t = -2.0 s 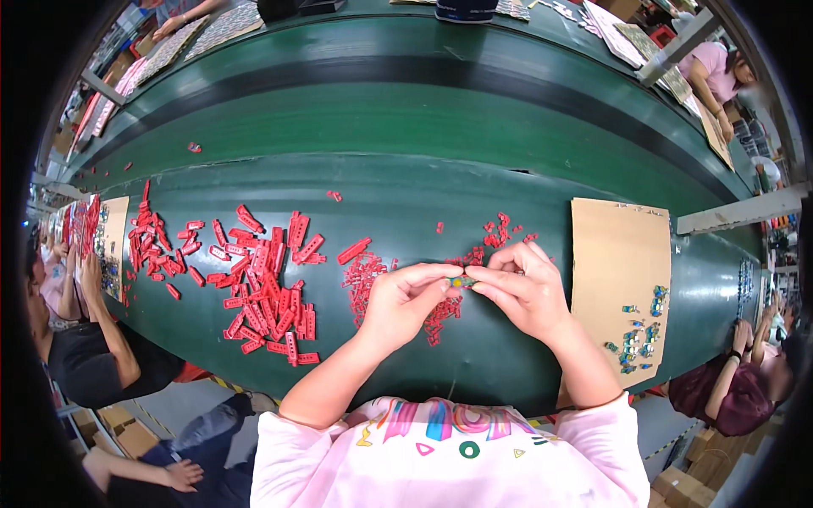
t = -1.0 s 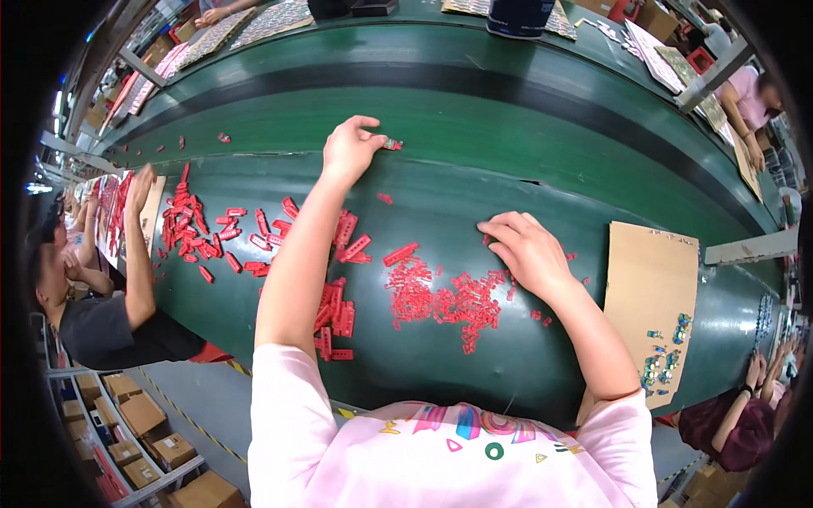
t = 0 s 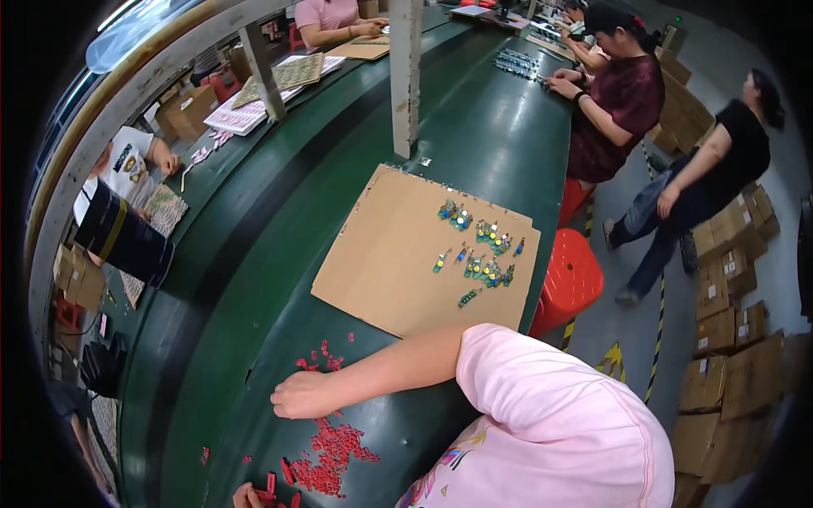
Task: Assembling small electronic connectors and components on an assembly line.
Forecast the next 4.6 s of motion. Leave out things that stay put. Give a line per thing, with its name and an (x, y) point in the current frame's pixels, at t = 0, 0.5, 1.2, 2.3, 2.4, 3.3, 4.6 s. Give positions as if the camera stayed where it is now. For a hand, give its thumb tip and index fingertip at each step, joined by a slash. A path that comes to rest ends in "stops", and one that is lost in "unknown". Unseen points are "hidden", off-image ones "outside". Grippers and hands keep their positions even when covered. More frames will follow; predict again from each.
red plastic casing: (263, 494) (264, 452) (296, 428) (269, 455) (269, 455) (218, 405) (182, 489)
red plastic casing: (287, 471) (287, 471) (287, 471) (287, 471) (287, 471) (287, 471) (323, 422)
small green circuit board: hidden hidden hidden (270, 455) (270, 455) (216, 405) (182, 489)
left hand: (252, 484)/(247, 477) (294, 455)/(283, 442) (325, 440)/(308, 426) (341, 428)/(326, 412) (340, 428)/(325, 412) (214, 403)/(208, 402) (338, 432)/(325, 421)
right hand: (288, 409)/(291, 406) (309, 425)/(300, 425) (352, 376)/(340, 369) (346, 405)/(334, 404) (345, 404)/(333, 403) (375, 389)/(367, 386) (357, 408)/(351, 407)

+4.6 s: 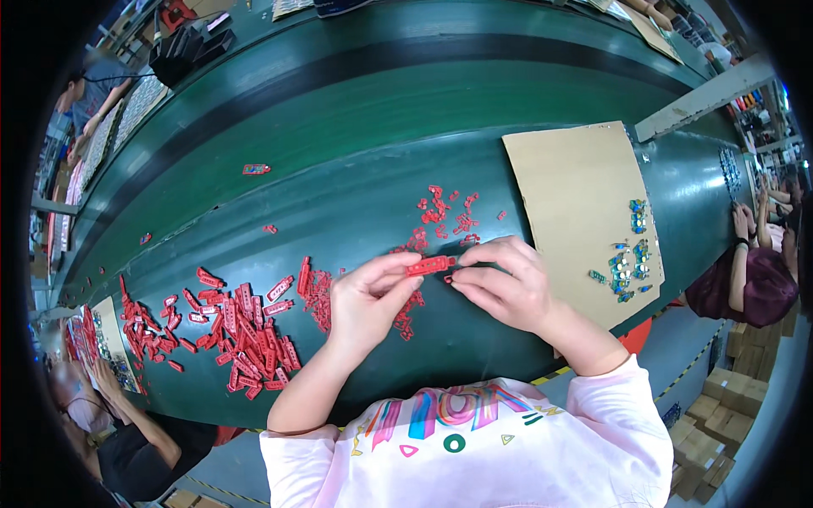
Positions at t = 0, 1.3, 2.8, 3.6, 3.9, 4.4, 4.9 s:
red plastic casing: (431, 265) (461, 270) (297, 149) (270, 151) stops
red plastic casing: (305, 276) (305, 276) (305, 276) (285, 246) (291, 208) (401, 262) (450, 258)
small green circuit board: (597, 276) (489, 278) (296, 147) (270, 151) stops
left hand: (413, 282)/(412, 260) (436, 285)/(436, 261) (291, 145)/(288, 135) (280, 221)/(288, 215) (290, 213)/(292, 194) (392, 270)/(394, 251) (439, 270)/(448, 251)
right hand: (461, 280)/(461, 274) (489, 286)/(484, 267) (454, 235)/(446, 226) (348, 281)/(352, 282) (328, 279)/(330, 278) (438, 258)/(435, 251) (466, 268)/(464, 260)

